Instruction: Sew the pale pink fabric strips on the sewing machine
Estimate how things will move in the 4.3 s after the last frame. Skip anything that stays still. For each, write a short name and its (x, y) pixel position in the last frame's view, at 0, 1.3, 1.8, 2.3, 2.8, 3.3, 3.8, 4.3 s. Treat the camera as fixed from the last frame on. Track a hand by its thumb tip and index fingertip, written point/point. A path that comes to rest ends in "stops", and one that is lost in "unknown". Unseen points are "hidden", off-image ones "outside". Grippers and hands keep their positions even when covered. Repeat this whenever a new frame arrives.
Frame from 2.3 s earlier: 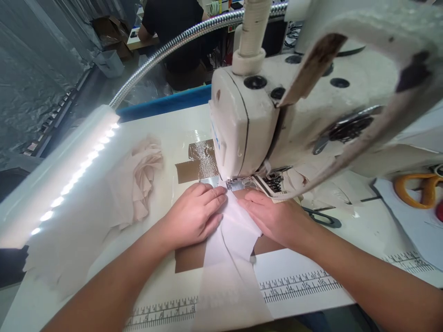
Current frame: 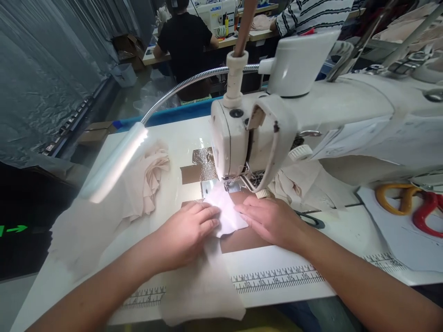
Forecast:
pale pink fabric strip: (208, 258) (194, 252) (191, 253) (194, 250) (194, 254) (194, 256) (193, 255) (190, 255)
left hand: (207, 232)/(220, 224) (222, 215)/(228, 200) (221, 212)/(228, 196) (219, 218)/(231, 211) (223, 223)/(231, 220) (225, 226)/(236, 220) (225, 225)/(234, 220) (225, 219)/(229, 209)
right hand: (246, 212)/(236, 211) (242, 217)/(232, 214) (242, 213)/(232, 210) (245, 208)/(238, 209) (254, 225)/(245, 225) (255, 226)/(243, 221) stops

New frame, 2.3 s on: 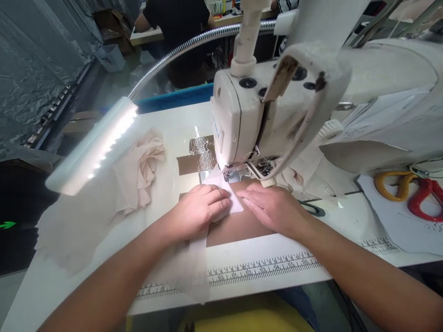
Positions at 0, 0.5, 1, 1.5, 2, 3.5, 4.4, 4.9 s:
pale pink fabric strip: (194, 243) (194, 246) (194, 248) (193, 248) (190, 247) (191, 234) (192, 219) (195, 213)
left hand: (219, 209)/(232, 202) (224, 214)/(231, 211) (226, 217)/(237, 211) (226, 216)/(235, 211) (226, 210)/(230, 199) (218, 204)/(225, 199) (215, 193)/(227, 188) (211, 189)/(226, 182)
right hand: (246, 199)/(239, 200) (255, 215)/(246, 215) (257, 216)/(243, 212) (254, 217)/(240, 212) (254, 217)/(240, 213) (246, 208)/(235, 208) (241, 197)/(229, 193) (242, 195)/(227, 186)

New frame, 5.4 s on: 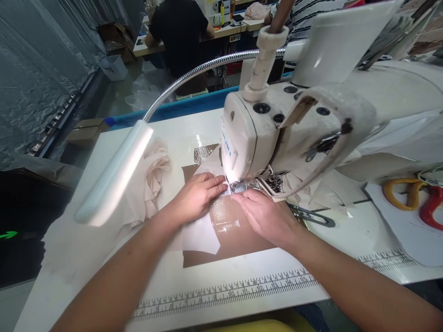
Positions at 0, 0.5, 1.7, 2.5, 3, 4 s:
pale pink fabric strip: (201, 221) (194, 223) (204, 255) (208, 255) (208, 249) (187, 268)
left hand: (218, 193)/(230, 186) (213, 197)/(214, 187) (227, 213)/(227, 205) (230, 213)/(231, 206) (231, 216)/(226, 200) (156, 286)/(155, 273)
right hand: (246, 202)/(233, 197) (245, 202)/(232, 197) (247, 207)/(230, 200) (248, 205)/(233, 198) (248, 204)/(233, 197) (215, 221)/(209, 219)

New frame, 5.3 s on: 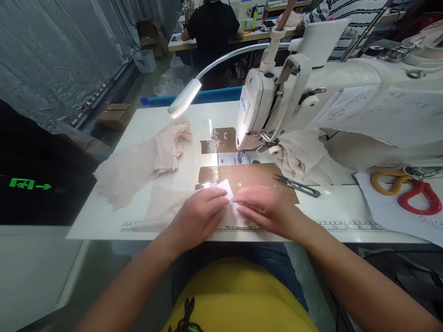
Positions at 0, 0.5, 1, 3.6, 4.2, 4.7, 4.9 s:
pale pink fabric strip: hidden hidden hidden (307, 163) (254, 220) (236, 228) (226, 188)
left hand: (224, 209)/(232, 206) (235, 218)/(226, 190) (234, 216)/(224, 184) (161, 211)/(164, 195) (240, 233)/(242, 189) (224, 236)/(225, 221) (213, 164)/(215, 162)
right hand: (243, 208)/(235, 206) (283, 231)/(278, 233) (276, 226)/(264, 220) (321, 157)/(325, 164) (281, 196)/(279, 203) (258, 208)/(255, 209) (247, 193)/(246, 194)

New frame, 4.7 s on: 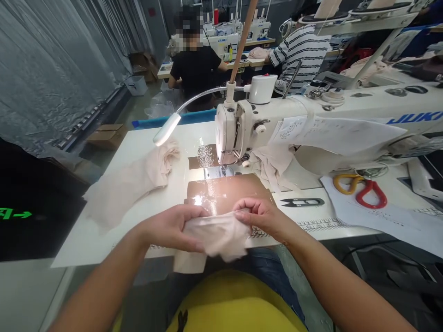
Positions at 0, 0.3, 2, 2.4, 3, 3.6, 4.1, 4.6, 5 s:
pale pink fabric strip: (218, 235) (210, 200) (209, 156) stops
left hand: (206, 244)/(209, 230) (197, 179)/(199, 177) unknown
right hand: (235, 215)/(235, 217) (229, 203)/(229, 204) (234, 180)/(225, 179) (233, 181)/(224, 179) (237, 178)/(227, 179) (235, 178)/(225, 179) (233, 177)/(226, 180) (233, 182)/(223, 180) (233, 182)/(224, 182)

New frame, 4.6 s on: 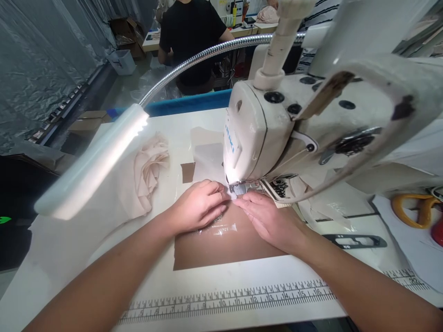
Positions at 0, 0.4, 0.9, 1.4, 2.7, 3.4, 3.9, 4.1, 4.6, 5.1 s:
pale pink fabric strip: (210, 163) (210, 162) (210, 162) (209, 162) (210, 161) (208, 160) (205, 157) (191, 157) (216, 242) (219, 250)
left hand: (225, 206)/(233, 199) (223, 212)/(234, 198) (222, 209)/(233, 198) (220, 209)/(232, 199) (223, 204)/(231, 194) (220, 199)/(230, 188) (210, 192)/(215, 179) (208, 197)/(203, 187) (225, 277)/(208, 275) (205, 253)/(209, 232)
right hand: (246, 208)/(230, 203) (246, 210)/(231, 205) (245, 209)/(231, 205) (249, 203)/(235, 203) (245, 204)/(231, 203) (245, 205)/(230, 199) (250, 204)/(232, 199) (249, 204)/(231, 199) (243, 230)/(228, 225) (242, 237)/(230, 233)

